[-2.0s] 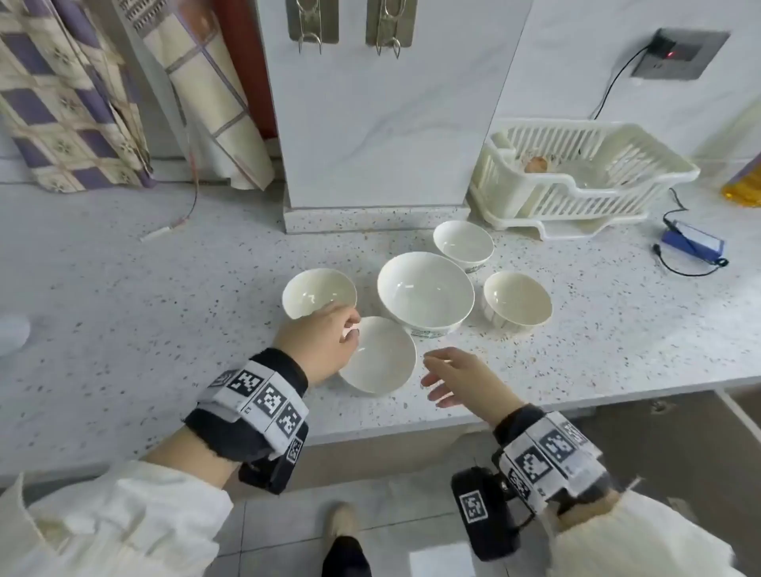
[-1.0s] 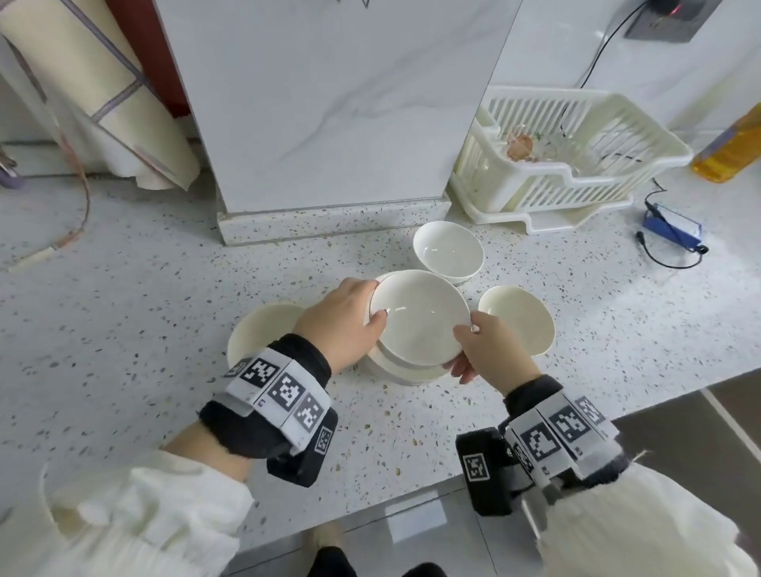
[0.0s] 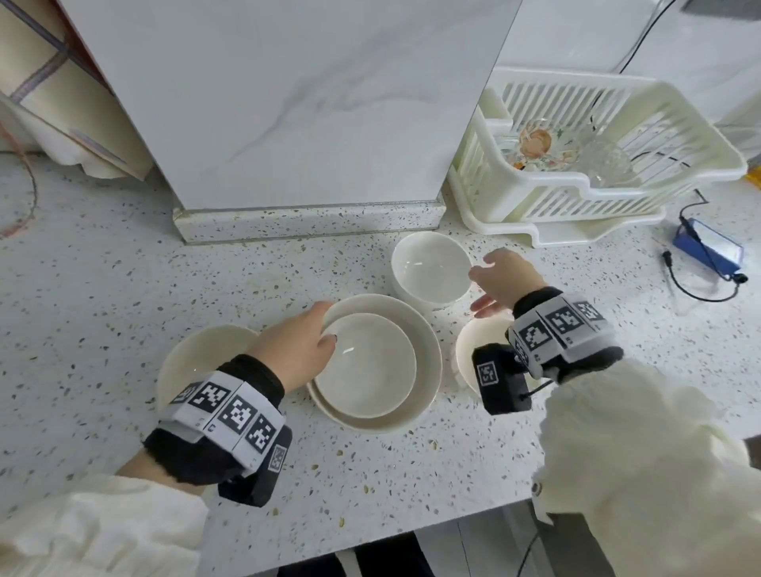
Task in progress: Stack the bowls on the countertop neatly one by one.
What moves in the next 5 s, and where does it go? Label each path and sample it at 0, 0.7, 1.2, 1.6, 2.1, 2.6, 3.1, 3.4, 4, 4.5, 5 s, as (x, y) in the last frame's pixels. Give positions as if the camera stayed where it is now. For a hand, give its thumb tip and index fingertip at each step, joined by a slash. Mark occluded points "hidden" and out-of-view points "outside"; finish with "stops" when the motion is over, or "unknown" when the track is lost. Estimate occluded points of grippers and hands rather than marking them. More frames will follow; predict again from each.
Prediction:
small white bowl: (432, 269) (404, 284) (368, 362) (369, 398) stops
cream striped bowl: (202, 363) (202, 363) (202, 363) (202, 363) (223, 367) (318, 326) (370, 341) (369, 347) (367, 348) (357, 391) (374, 409)
cream striped bowl: (478, 345) (478, 345) (478, 345) (478, 345) (478, 345) (478, 345) (478, 345) (478, 345) (502, 338) (401, 323) (374, 340)
left hand: (333, 332)/(336, 303) (324, 316)/(331, 327) (319, 351)/(312, 320) (243, 350)/(235, 309) (172, 376)/(184, 370) (263, 323)/(280, 332) (313, 337)/(311, 361) (311, 343)/(309, 374) (333, 348)/(327, 354) (318, 327)/(356, 348) (325, 331)/(347, 341)
right hand: (473, 271)/(476, 265) (456, 296)/(430, 295) (423, 362)/(407, 359) (415, 342)/(419, 316) (390, 355)/(399, 310) (400, 357)/(398, 308) (437, 354)/(428, 327) (510, 355)/(503, 330) (530, 375)/(512, 358) (450, 324)/(445, 352) (423, 332)/(423, 315)

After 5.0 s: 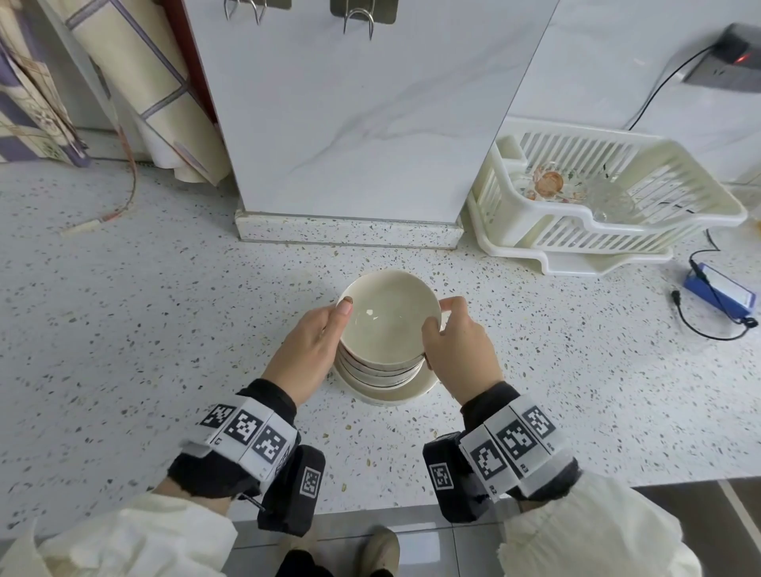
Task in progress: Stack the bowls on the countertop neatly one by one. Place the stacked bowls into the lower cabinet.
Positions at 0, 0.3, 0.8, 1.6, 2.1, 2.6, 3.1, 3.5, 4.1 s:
large white bowl: (386, 394) (386, 394) (385, 398) (439, 448) outside outside (525, 519) (512, 473) (510, 452)
shallow white bowl: (380, 384) (380, 384) (378, 387) (429, 432) outside outside (514, 503) (505, 458) (504, 434)
small white bowl: (380, 377) (380, 377) (378, 375) (440, 432) outside outside (543, 526) (524, 477) (519, 454)
cream striped bowl: (383, 369) (383, 369) (381, 368) (447, 429) outside outside (548, 524) (528, 472) (522, 447)
cream striped bowl: (389, 318) (391, 319) (392, 319) (474, 377) outside outside (549, 483) (531, 435) (525, 411)
left hand: (350, 297)/(366, 312) (352, 294)/(377, 301) (352, 285)/(367, 296) (455, 347)/(443, 353) (673, 558)/(610, 522) outside/(574, 576) (528, 468)/(524, 472) (515, 429)/(508, 429) (514, 424)/(499, 405)
right hand: (431, 316)/(432, 305) (419, 312)/(429, 315) (446, 311)/(411, 315) (539, 390)/(489, 384) outside/(671, 551) outside (586, 488)/(548, 486) (565, 442)/(538, 436) (553, 435)/(535, 419)

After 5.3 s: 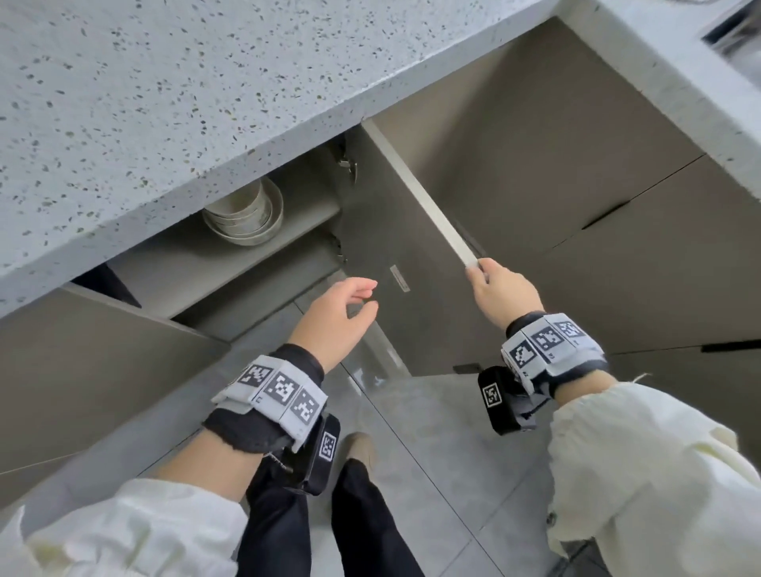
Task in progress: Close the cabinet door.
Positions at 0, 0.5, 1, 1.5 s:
gray-brown cabinet door: (410, 262) (334, 233) (285, 240) (280, 241)
left hand: (371, 300)/(379, 282) (280, 345)/(263, 274) (123, 316)/(114, 270) (111, 301)/(115, 273)
right hand: (475, 266)/(477, 286) (291, 285)/(275, 283) (184, 257)/(208, 227) (172, 243)/(172, 229)

